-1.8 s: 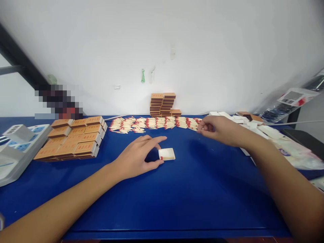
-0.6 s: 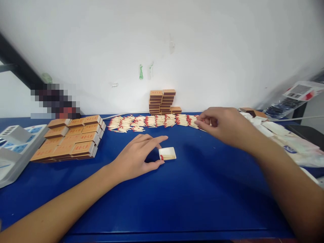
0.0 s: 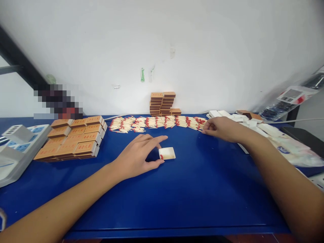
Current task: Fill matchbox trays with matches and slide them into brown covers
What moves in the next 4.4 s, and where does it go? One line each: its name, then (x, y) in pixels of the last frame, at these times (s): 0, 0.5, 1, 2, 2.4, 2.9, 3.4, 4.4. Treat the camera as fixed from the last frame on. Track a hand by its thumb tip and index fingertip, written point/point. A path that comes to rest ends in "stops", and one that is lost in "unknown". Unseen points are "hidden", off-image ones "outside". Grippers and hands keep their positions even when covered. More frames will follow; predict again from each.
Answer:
red-tipped wooden match: (201, 130) (184, 136) (167, 153) hidden hidden hidden hidden hidden
red-tipped wooden match: hidden hidden hidden hidden hidden (197, 137) (197, 137) (187, 136)
right hand: (203, 131)/(206, 133) (187, 136)/(190, 139) (169, 153)/(172, 156) (207, 127)/(205, 132) (204, 130)/(208, 132) (200, 130)/(207, 132) (203, 131)/(208, 135) (190, 135)/(193, 139)

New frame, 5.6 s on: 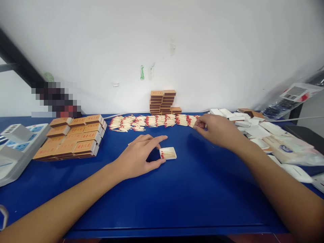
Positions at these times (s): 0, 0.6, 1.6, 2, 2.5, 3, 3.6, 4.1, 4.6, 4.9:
red-tipped wooden match: hidden hidden (190, 131) (176, 136) hidden hidden hidden hidden hidden hidden
red-tipped wooden match: hidden hidden hidden hidden hidden (182, 130) (182, 128) (179, 132) (166, 148) hidden
right hand: (194, 127)/(197, 130) (197, 128)/(198, 132) (192, 131)/(194, 133) (180, 136)/(181, 139) (185, 130)/(187, 132) (184, 129)/(187, 132) (183, 126)/(184, 129) (183, 130)/(184, 133) (171, 145)/(171, 148) (186, 127)/(186, 128)

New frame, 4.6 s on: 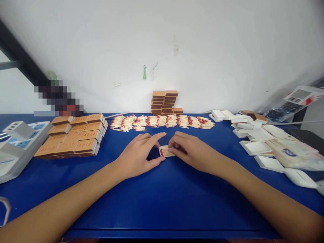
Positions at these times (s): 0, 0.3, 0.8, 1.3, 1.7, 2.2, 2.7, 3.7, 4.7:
red-tipped wooden match: hidden hidden hidden (183, 129) (168, 145) hidden hidden hidden hidden
red-tipped wooden match: hidden hidden hidden hidden hidden hidden (183, 130) (168, 149) hidden
right hand: (172, 146)/(172, 149) (187, 128)/(188, 129) (186, 128)/(187, 129) (186, 128)/(189, 132) (176, 142)/(177, 145) (181, 134)/(181, 136) (185, 128)/(184, 130) (171, 149)/(171, 151) (187, 130)/(188, 132)

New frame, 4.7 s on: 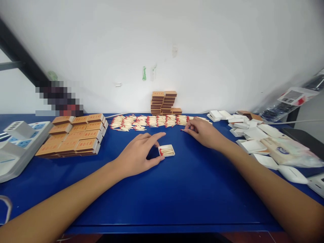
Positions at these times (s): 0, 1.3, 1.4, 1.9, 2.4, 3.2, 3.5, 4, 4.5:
red-tipped wooden match: hidden hidden hidden (181, 128) (167, 144) hidden hidden hidden hidden
right hand: (185, 129)/(187, 131) (185, 128)/(182, 126) (184, 128)/(182, 126) (183, 128)/(183, 130) (172, 141)/(172, 144) (183, 129)/(175, 126) (179, 130)/(175, 128) (176, 130)/(177, 132) (179, 133)/(181, 136)

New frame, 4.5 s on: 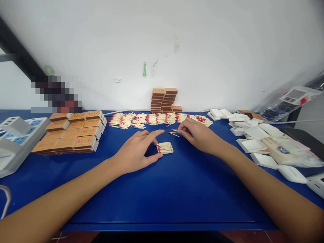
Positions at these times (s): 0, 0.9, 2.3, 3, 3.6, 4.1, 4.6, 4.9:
red-tipped wooden match: (175, 130) (174, 136) (166, 144) hidden hidden hidden hidden hidden
red-tipped wooden match: hidden hidden hidden (181, 125) (167, 142) hidden hidden hidden
right hand: (179, 131)/(181, 134) (174, 138)/(173, 140) (170, 142)/(170, 145) (184, 126)/(185, 128) (172, 140)/(172, 142) (193, 127)/(193, 128) (192, 127)/(195, 128) (193, 126)/(198, 129)

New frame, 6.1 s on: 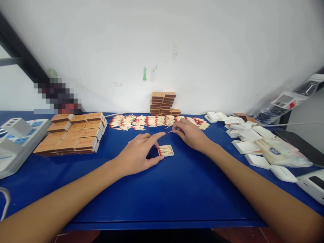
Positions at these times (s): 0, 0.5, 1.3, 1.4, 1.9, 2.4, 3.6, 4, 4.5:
red-tipped wooden match: hidden hidden hidden hidden hidden (191, 129) (168, 146) (166, 146) (165, 147)
left hand: (162, 157)/(166, 134) (161, 157)/(166, 135) (161, 156)/(165, 133) (161, 157)/(165, 134) (161, 157)/(165, 134) (161, 157)/(165, 135) (161, 158)/(165, 139) (161, 158)/(164, 142) (161, 158)/(165, 140)
right hand: (175, 129)/(174, 132) (172, 131)/(172, 133) (175, 131)/(177, 134) (173, 130)/(179, 133) (192, 125)/(194, 127) (190, 128)/(193, 130) (172, 146)/(173, 147) (171, 145)/(172, 148) (171, 146)/(170, 149)

